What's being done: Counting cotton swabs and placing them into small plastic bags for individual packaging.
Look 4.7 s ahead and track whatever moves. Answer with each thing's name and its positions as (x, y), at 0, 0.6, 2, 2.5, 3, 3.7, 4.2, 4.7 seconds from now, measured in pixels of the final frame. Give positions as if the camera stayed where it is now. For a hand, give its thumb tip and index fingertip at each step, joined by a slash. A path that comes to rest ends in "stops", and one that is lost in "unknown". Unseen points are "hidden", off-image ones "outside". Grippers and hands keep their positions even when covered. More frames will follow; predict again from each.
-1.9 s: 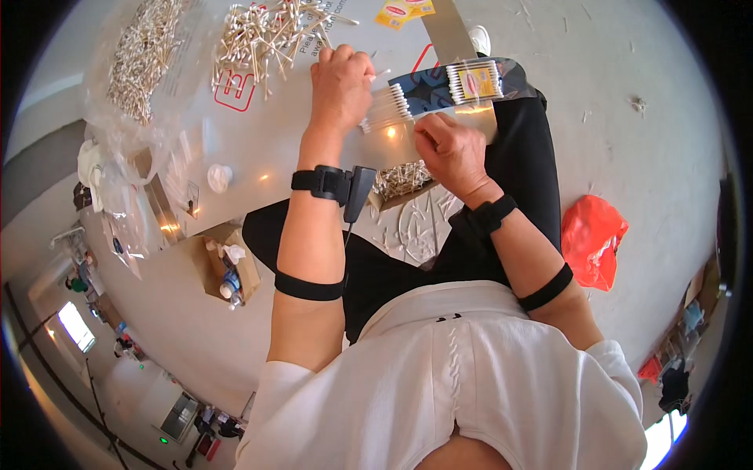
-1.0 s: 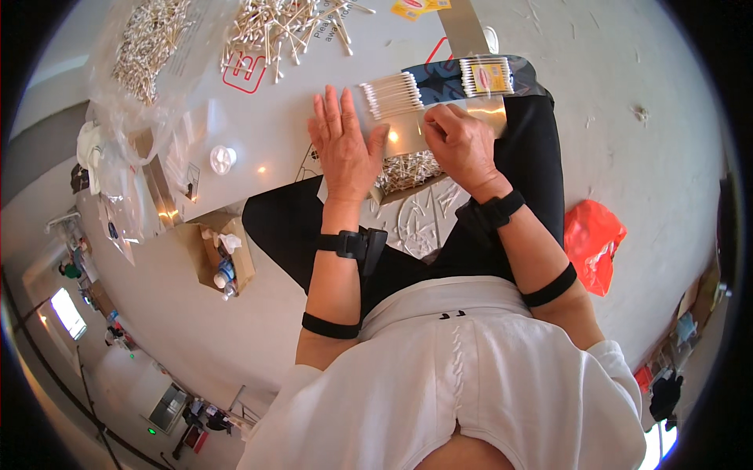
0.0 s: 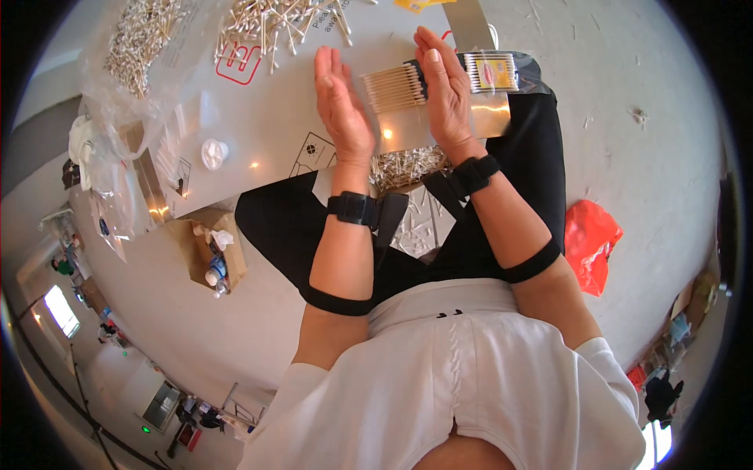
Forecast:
bunch of cotton swabs: (393, 88) (395, 87) (395, 88) (395, 88) (395, 89) (396, 90) (396, 88) (434, 76)
left hand: (326, 78)/(321, 48) (425, 124)/(386, 69) stops
right hand: (432, 52)/(421, 32) (435, 96)/(434, 91) (428, 98)/(426, 92) (425, 94)/(423, 84) (423, 93)/(421, 79) (423, 104)/(410, 61) (457, 88)/(477, 40) unknown

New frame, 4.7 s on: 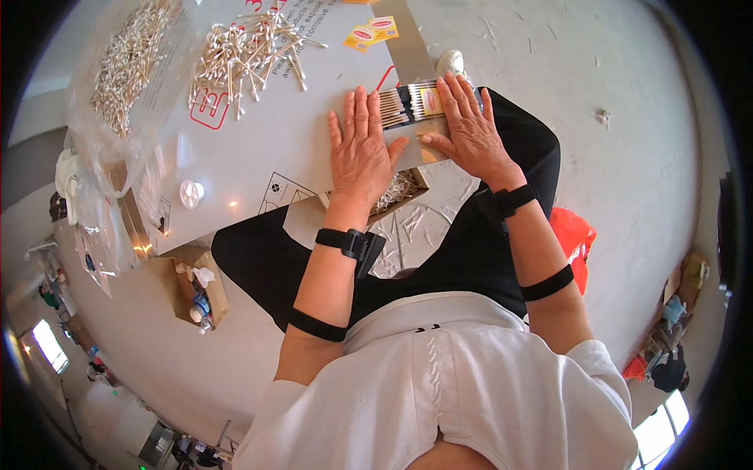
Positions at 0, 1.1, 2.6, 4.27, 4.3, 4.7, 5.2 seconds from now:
small clear bag with yellow label: hidden (432, 102) (449, 96) stops
bunch of cotton swabs: (384, 109) (410, 104) hidden hidden hidden hidden hidden
bunch of cotton swabs: hidden hidden (258, 83) (312, 110) (313, 110) (326, 113) (325, 117)
left hand: (402, 138)/(372, 92) (382, 90)/(366, 65) (283, 82)/(251, 76) (317, 116)/(296, 90) (318, 114)/(296, 88) (287, 99)/(287, 92) (353, 139)/(325, 106)

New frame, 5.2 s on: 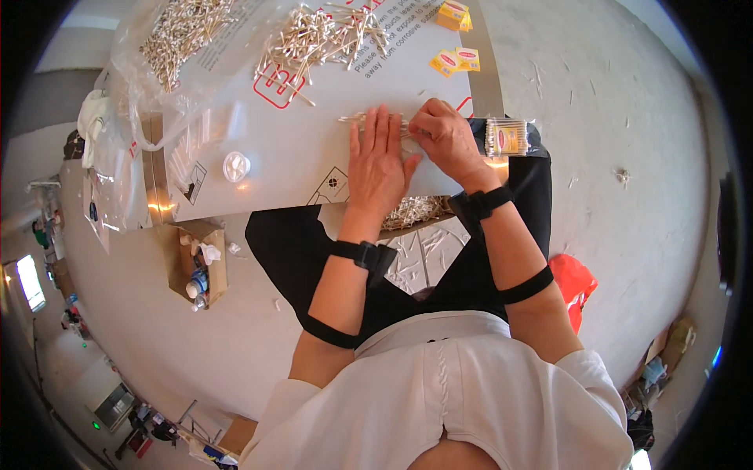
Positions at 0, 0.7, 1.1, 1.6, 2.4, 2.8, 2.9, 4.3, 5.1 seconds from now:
bunch of cotton swabs: (392, 127) (392, 129) (382, 132) (393, 137) (403, 132) (406, 130) (409, 136) stops
left hand: (413, 154)/(396, 116) (376, 138)/(368, 105) (359, 137)/(364, 121) (403, 152)/(381, 113) (384, 117)/(383, 100) (412, 136)/(397, 101) (416, 156)/(400, 108) (426, 159)/(403, 116) unknown
right hand: (419, 132)/(417, 130) (415, 144)/(418, 109) (403, 148)/(403, 128) (413, 146)/(413, 137) (422, 110)/(416, 95) (431, 105)/(420, 92) (439, 108)/(430, 95) (442, 110)/(431, 101) (453, 117)/(436, 108)

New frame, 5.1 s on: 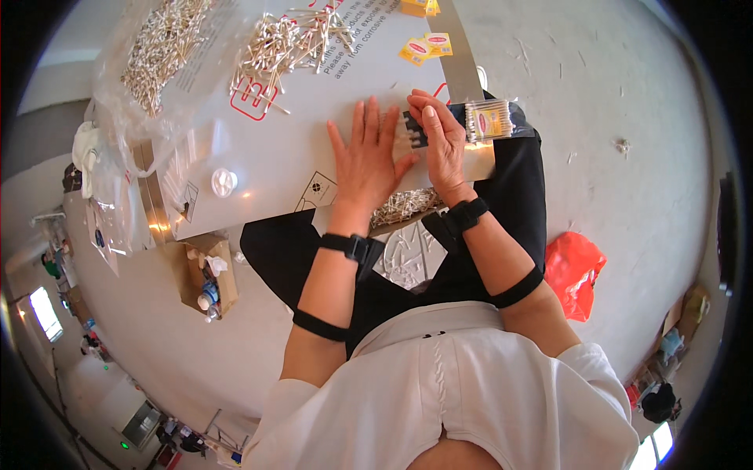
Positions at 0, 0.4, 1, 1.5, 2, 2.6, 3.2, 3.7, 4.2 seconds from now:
right hand: (429, 106)/(412, 98) (428, 105)/(413, 91) (426, 95)/(414, 79) (439, 95)/(423, 82) (436, 104)/(422, 87) (428, 103)/(417, 88) (443, 103)/(431, 87) (438, 160)/(435, 153) (431, 166)/(429, 163)

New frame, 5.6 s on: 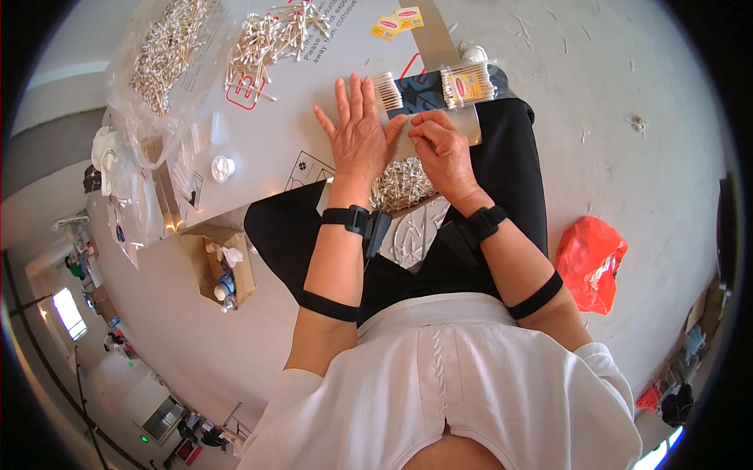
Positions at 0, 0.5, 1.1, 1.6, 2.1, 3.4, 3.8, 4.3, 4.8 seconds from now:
left hand: (402, 117)/(364, 79) (403, 119)/(366, 82) (407, 126)/(363, 86) (413, 129)/(375, 86) stops
right hand: (417, 138)/(415, 136) (417, 137)/(415, 135) (420, 131)/(418, 124) (416, 112)/(413, 105) (415, 114)/(411, 111) (415, 100)/(409, 93) (414, 99)/(408, 89) (407, 114)/(400, 84) (416, 108)/(410, 74)

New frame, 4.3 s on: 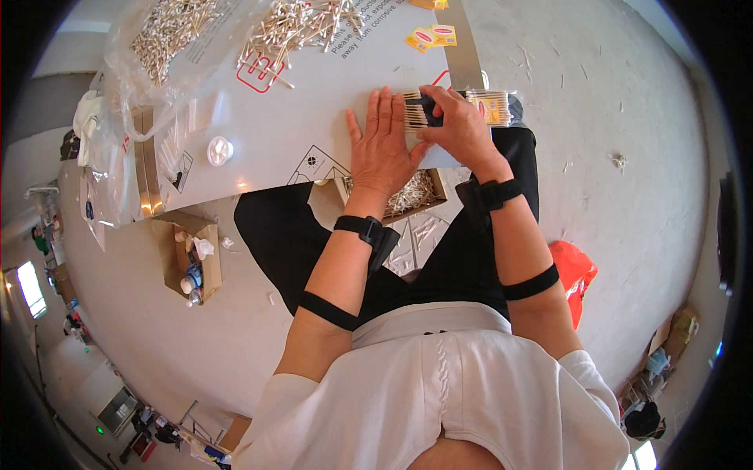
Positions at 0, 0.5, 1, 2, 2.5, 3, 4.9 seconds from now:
bunch of cotton swabs: (401, 112) (402, 111) (420, 110) (454, 110) (460, 107) (458, 108) hidden
right hand: (424, 126)/(423, 96) (432, 121)/(432, 88) (466, 134)/(487, 90) unknown

